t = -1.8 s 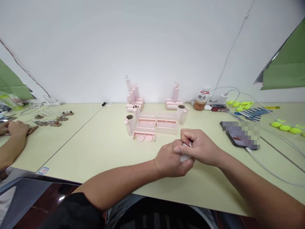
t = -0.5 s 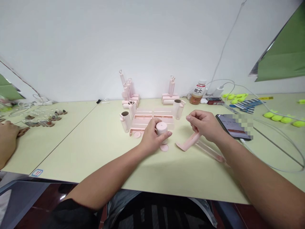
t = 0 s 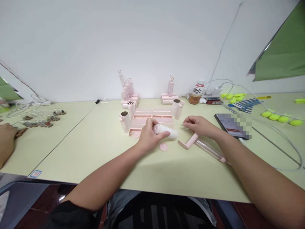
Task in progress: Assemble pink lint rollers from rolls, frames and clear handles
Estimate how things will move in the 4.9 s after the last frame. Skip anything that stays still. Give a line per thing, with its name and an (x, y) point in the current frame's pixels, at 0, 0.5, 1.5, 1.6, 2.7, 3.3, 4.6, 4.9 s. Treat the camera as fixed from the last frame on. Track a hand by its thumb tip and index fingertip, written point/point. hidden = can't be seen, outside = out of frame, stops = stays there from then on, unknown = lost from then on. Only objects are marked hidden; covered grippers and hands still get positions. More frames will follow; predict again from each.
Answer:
white lint roll: (167, 132) (171, 127) (184, 120) stops
pink roller frame: (189, 142) (189, 142) (189, 142) (189, 142) (198, 118) (174, 136) (174, 151) (175, 151)
clear handle: (208, 149) (208, 149) (208, 149) (208, 149) (211, 122) (188, 135) (185, 144) (187, 144)
pink round end cap: (156, 129) hidden hidden (158, 148) hidden hidden hidden hidden
left hand: (168, 133)/(157, 126) (165, 123)/(153, 125) (158, 140)/(157, 142) (159, 140)/(159, 143) (170, 143)/(169, 144) (167, 132)/(167, 137) (179, 148)/(176, 144) (179, 148)/(176, 144)
right hand: (182, 124)/(185, 126) (178, 133)/(174, 119) (184, 120)/(183, 114) (185, 119)/(184, 111) (202, 125)/(213, 125) (181, 143)/(179, 140) (184, 154)/(178, 151) (185, 154)/(180, 152)

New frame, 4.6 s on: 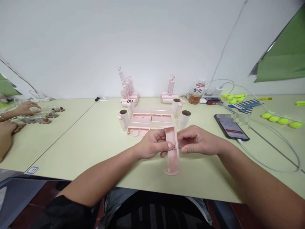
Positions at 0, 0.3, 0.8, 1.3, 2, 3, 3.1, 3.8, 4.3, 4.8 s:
pink roller frame: (172, 151) (173, 151) (168, 149) (163, 123) (168, 133) (166, 130) stops
clear handle: (184, 144) (185, 144) (182, 143) (168, 154) (160, 162) (164, 152) (164, 152) (162, 149) (162, 149) (163, 146)
left hand: (178, 147)/(175, 144) (178, 147)/(175, 143) (179, 148)/(178, 142) (164, 122)/(159, 126) (161, 131)/(163, 130) (159, 120)/(155, 123) (159, 120)/(155, 124) (159, 130)/(165, 119) (157, 131)/(166, 121) (165, 124)/(166, 125)
right hand: (183, 154)/(177, 151) (183, 154)/(178, 151) (178, 152)/(180, 150) (169, 161)/(172, 160) (162, 168)/(163, 164) (164, 158)/(168, 159) (165, 158)/(167, 158) (161, 155)/(166, 155) (162, 154)/(169, 153) (162, 152)/(165, 151)

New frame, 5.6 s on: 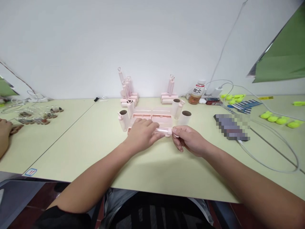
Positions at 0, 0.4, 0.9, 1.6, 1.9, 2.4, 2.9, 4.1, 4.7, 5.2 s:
clear handle: (160, 131) (160, 129) (159, 125) (161, 125) (168, 124) (164, 119) (168, 122) (179, 123) stops
pink handle cap with loop: (170, 132) (169, 137) (191, 127) (182, 128) (183, 126) (188, 131) (186, 130) hidden (190, 124) (186, 111)
left hand: (163, 134)/(158, 129) (170, 142)/(166, 137) (153, 124)/(153, 121) (157, 126)/(148, 125) (163, 131)/(151, 130) (158, 124)/(151, 126) (163, 128)/(155, 130) (173, 156)/(171, 155) stops
right hand: (170, 129)/(177, 140) (169, 134)/(176, 148) (186, 121)/(190, 132) (181, 130)/(190, 133) (181, 126)/(189, 128) (188, 131)/(192, 132) (182, 123)/(183, 119) (177, 121)/(181, 121) (188, 124)/(192, 127) (185, 113)/(185, 115)

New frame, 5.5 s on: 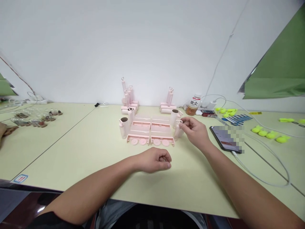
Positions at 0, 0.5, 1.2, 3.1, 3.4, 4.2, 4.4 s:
white lint roll: (182, 128) (182, 128) (182, 128) (190, 123) (188, 141) (156, 137) (157, 136)
pink round end cap: (166, 142) (166, 142) (166, 142) (166, 142) (166, 142) (166, 149) (165, 149)
left hand: (171, 167)/(169, 165) (170, 167)/(169, 164) (169, 166)/(168, 163) (169, 167)/(169, 165) (169, 157)/(172, 139) (162, 142)/(158, 133) (162, 142)/(157, 135)
right hand: (180, 124)/(180, 121) (192, 121)/(192, 122) (185, 130)/(185, 132) (193, 122)/(195, 122) (191, 126)/(190, 135) (165, 154)/(164, 150) (167, 155)/(163, 153)

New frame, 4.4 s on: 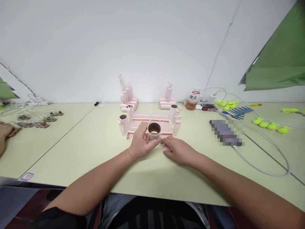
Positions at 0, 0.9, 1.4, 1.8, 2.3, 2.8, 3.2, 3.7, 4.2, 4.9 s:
white lint roll: (154, 132) (160, 137) (160, 138) (159, 133) (153, 131) (148, 136) (149, 132) (153, 128) (160, 135) (162, 138)
pink round end cap: (164, 144) (170, 132) (167, 134) (165, 128) (156, 126) (147, 125) (140, 124) hidden hidden hidden
pink round end cap: hidden hidden hidden hidden hidden hidden (167, 148) (167, 131) (172, 129) (169, 132)
left hand: (161, 137)/(156, 130) (164, 143)/(162, 133) (164, 147)/(164, 135) (164, 141)/(162, 131) (160, 135)/(154, 121) (150, 125)/(142, 124) (147, 121)/(143, 120) (147, 122)/(143, 123) (159, 134)/(156, 131) (167, 149)/(165, 139)
right hand: (167, 150)/(163, 148) (171, 136)/(176, 139) (168, 139)/(171, 137) (173, 135)/(176, 125) (167, 140)/(165, 129) (162, 150)/(160, 146) (166, 151)/(166, 151) (169, 135)/(167, 131) (172, 130)/(171, 125) (171, 137)/(168, 131)

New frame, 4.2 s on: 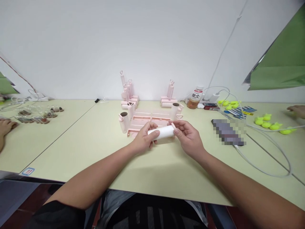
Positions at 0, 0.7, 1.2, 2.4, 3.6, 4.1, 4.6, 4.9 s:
white lint roll: (161, 133) (162, 136) (163, 136) (146, 119) (155, 128) (157, 132) (159, 133) (159, 133)
pink roller frame: hidden hidden hidden (164, 138) (159, 149) (164, 148) (164, 145) (164, 144)
pink round end cap: (173, 127) (170, 130) (171, 132) (147, 107) hidden hidden hidden hidden
left hand: (160, 132)/(157, 129) (167, 148)/(165, 137) (167, 148)/(166, 137) (152, 121)/(148, 119) (161, 135)/(156, 133) (160, 128)/(157, 138) (162, 130)/(158, 139) (162, 132)/(160, 139)
right hand: (174, 128)/(172, 123) (172, 135)/(169, 129) (169, 137)/(167, 127) (176, 143)/(177, 144) (171, 149)/(167, 143) (168, 133)/(169, 136) (169, 130)/(169, 133) (169, 130)/(169, 133)

